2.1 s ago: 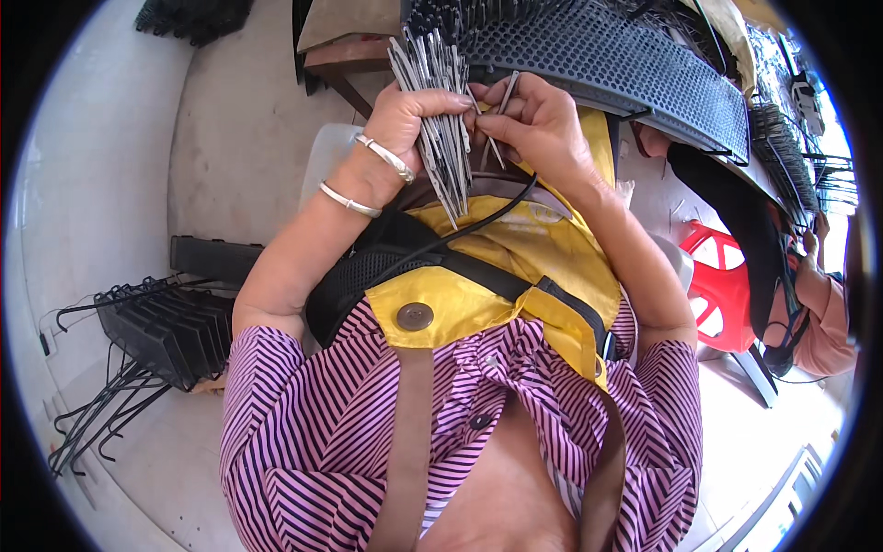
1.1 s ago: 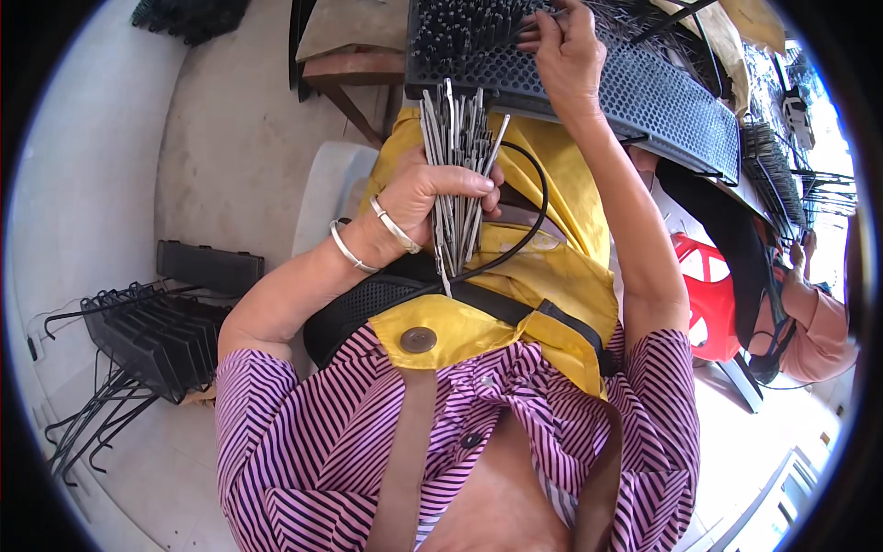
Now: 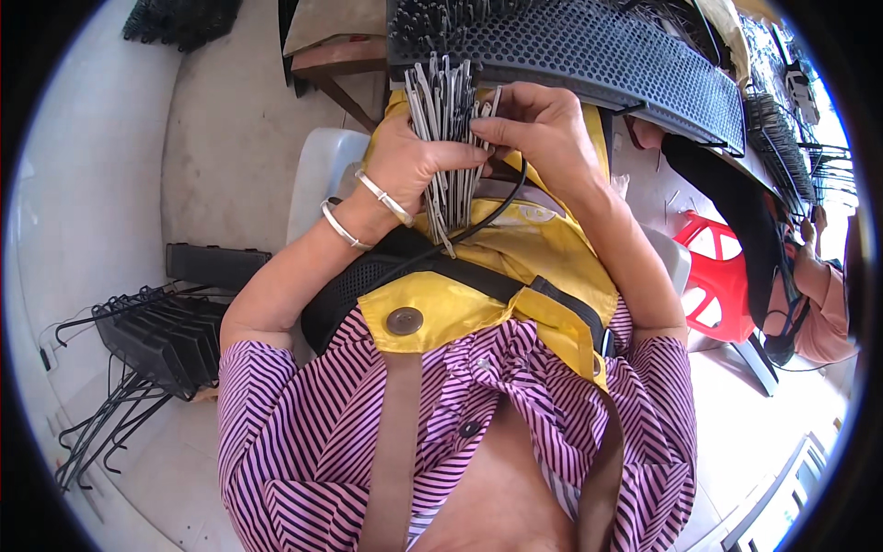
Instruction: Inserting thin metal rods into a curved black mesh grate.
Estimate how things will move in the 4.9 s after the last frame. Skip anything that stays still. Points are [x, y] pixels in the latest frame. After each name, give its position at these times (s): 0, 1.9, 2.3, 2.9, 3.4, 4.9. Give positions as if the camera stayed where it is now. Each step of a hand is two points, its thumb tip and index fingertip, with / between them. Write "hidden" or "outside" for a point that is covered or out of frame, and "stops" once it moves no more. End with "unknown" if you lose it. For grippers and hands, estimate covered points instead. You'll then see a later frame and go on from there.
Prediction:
large bundle of thin metal rods: [444, 146] [435, 160] stops
small bunch of thin metal rods: [487, 131] [553, 6] [543, 4] hidden hidden hidden
left hand: [480, 152]/[483, 128] [463, 158]/[462, 149] unknown
right hand: [475, 126]/[475, 117] outside outside outside outside [480, 149]/[478, 140]

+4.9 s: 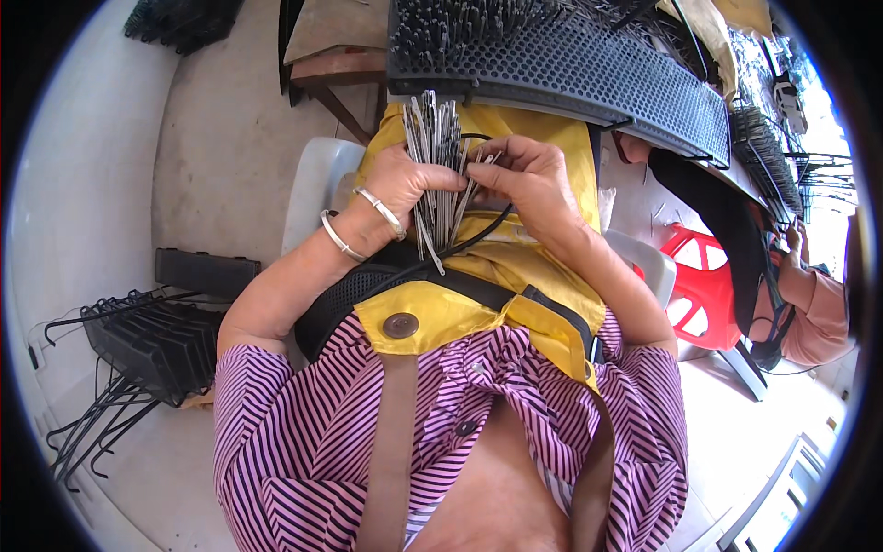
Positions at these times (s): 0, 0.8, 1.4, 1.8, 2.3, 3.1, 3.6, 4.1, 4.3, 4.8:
small bunch of thin metal rods: [470, 188] [538, 28] [525, 24] [516, 22] hidden hidden hidden hidden hidden hidden
left hand: [463, 179]/[467, 156] [457, 172]/[454, 168] [457, 173]/[453, 169] [457, 171]/[456, 168] [456, 171]/[455, 169] [455, 171]/[456, 162] [457, 179]/[459, 169] [466, 178]/[467, 171] [461, 179]/[462, 170] [459, 176]/[457, 157]
right hand: [477, 163]/[474, 154] [570, 24]/[570, 17] [545, 19]/[546, 14] [533, 10]/[533, 8] [511, 5]/[516, 6] [494, 1]/outside [480, 27]/[483, 18] [498, 11]/[499, 3] [481, 7]/[479, 1] [481, 44]/[492, 29]

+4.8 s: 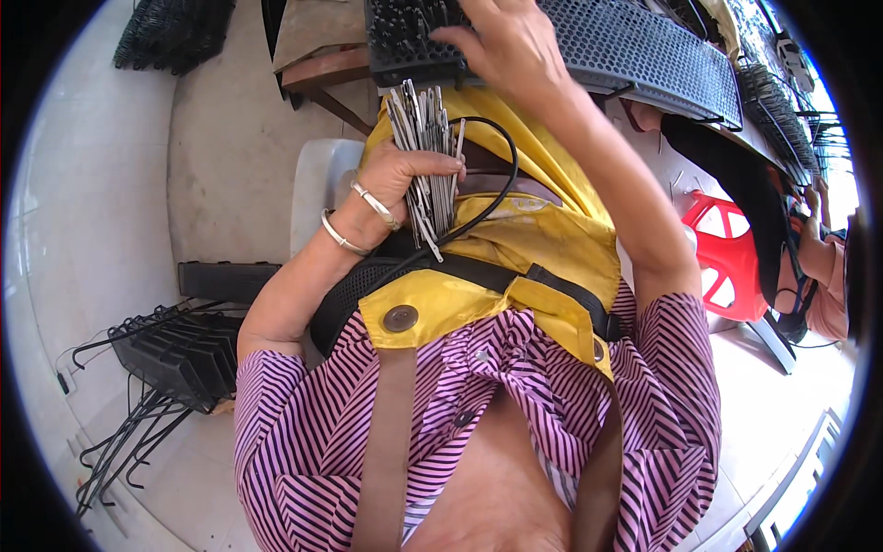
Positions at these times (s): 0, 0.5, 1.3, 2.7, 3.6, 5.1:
small bunch of thin metal rods: hidden [469, 173] [469, 5] hidden hidden hidden
small bunch of thin metal rods: hidden hidden hidden hidden [459, 170] [500, 8]
left hand: [454, 164]/[452, 144] [451, 163]/[450, 145] [452, 165]/[448, 154] [441, 163]/[440, 150] [459, 163]/[461, 140] [440, 134]/[440, 133]
right hand: [456, 26]/[465, 9] [474, 134]/[476, 133] outside [435, 4]/[447, 2] [459, 149]/[456, 144] outside

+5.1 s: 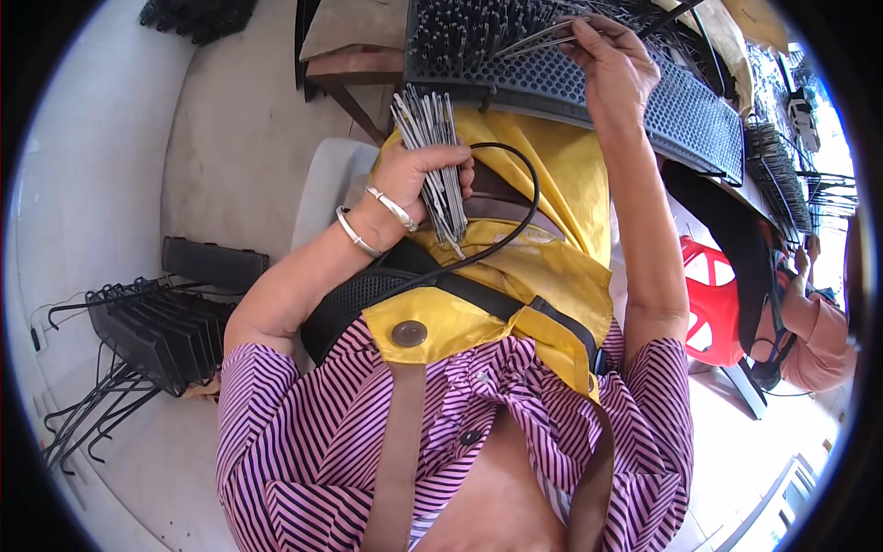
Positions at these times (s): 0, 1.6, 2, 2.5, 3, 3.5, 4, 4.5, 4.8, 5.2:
small bunch of thin metal rods: hidden hidden hidden [491, 186] [581, 53] [551, 35] [515, 29] [511, 35] hidden hidden
left hand: [462, 151]/[462, 149] [472, 162]/[475, 153] [472, 172]/[473, 159] [480, 180]/[483, 158] [474, 177]/[472, 171] stops
right hand: [585, 26]/[585, 18] [505, 47]/[496, 32] [488, 80]/[498, 68] [493, 160]/[493, 158] [609, 47]/[605, 44] [575, 26]/[580, 25] [521, 20]/[523, 11] [521, 19]/[532, 14] [507, 24]/[513, 17] [536, 30]/[532, 21]

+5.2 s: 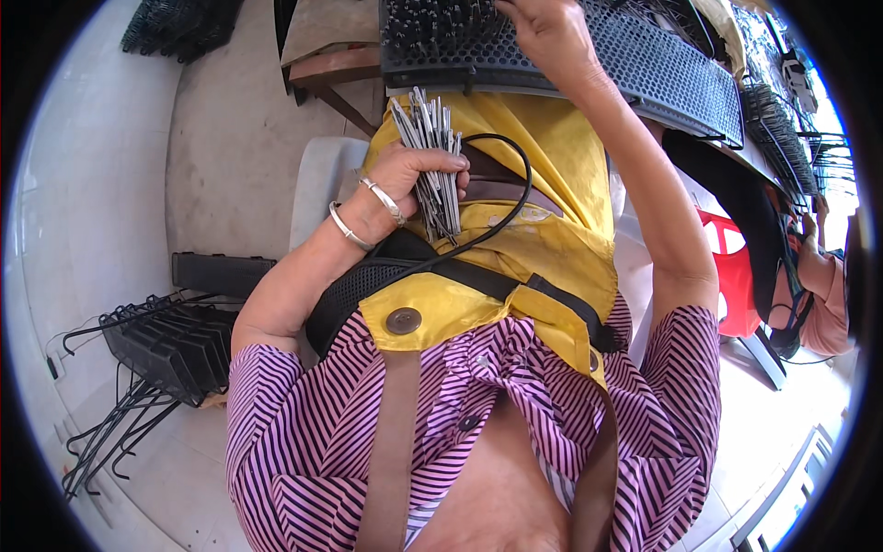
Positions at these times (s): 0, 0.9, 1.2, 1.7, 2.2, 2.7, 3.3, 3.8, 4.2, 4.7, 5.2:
small bunch of thin metal rods: hidden hidden [475, 167] [484, 167] [519, 16] hidden hidden hidden hidden hidden hidden
small bunch of thin metal rods: hidden hidden hidden hidden hidden hidden hidden hidden [474, 157] [485, 173] [519, 114]
left hand: [460, 161]/[459, 158] [464, 167]/[462, 149] [469, 169]/[471, 144] [470, 166]/[468, 148] [468, 162]/[465, 158] [466, 163]/[464, 158] [462, 166]/[465, 152] [471, 168]/[469, 159] [474, 173]/[475, 141] [465, 176]/[471, 144] [462, 169]/[463, 156]
right hand: [510, 9]/[504, 0] [498, 87]/[501, 74] [479, 151]/[471, 146] [490, 150]/[488, 132] [546, 4]/outside [487, 8]/[496, 4] [476, 4]/[503, 0] [492, 31]/[490, 21] [459, 151]/[460, 143] [481, 158]/[480, 152] [541, 82]/[538, 76]

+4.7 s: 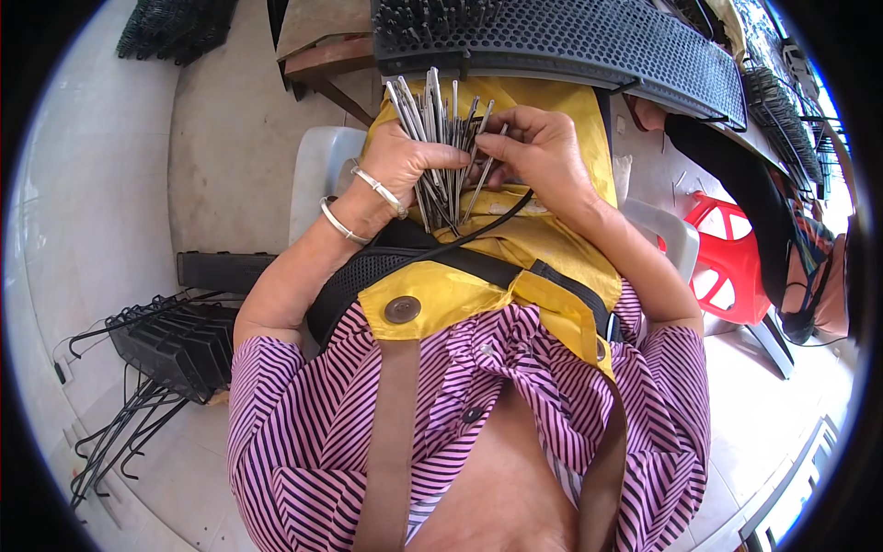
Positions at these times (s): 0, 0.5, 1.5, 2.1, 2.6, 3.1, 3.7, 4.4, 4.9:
small bunch of thin metal rods: [484, 157] [516, 96] hidden hidden hidden hidden hidden hidden hidden
small bunch of thin metal rods: hidden hidden hidden hidden [481, 147] [509, 70] [468, 24] [461, 30] [464, 19]
left hand: [465, 161]/[470, 129] [461, 154]/[462, 141] [464, 154]/[463, 141] [467, 155]/[472, 128] [472, 156]/[475, 122] [467, 144]/[464, 135] stops
right hand: [479, 142]/[479, 136] [538, 64]/[534, 58] outside [464, 130]/[463, 119] [483, 119]/[482, 108] [519, 49]/[518, 33] [498, 12]/[480, 1] [494, 22]/[478, 10] [481, 7]/outside

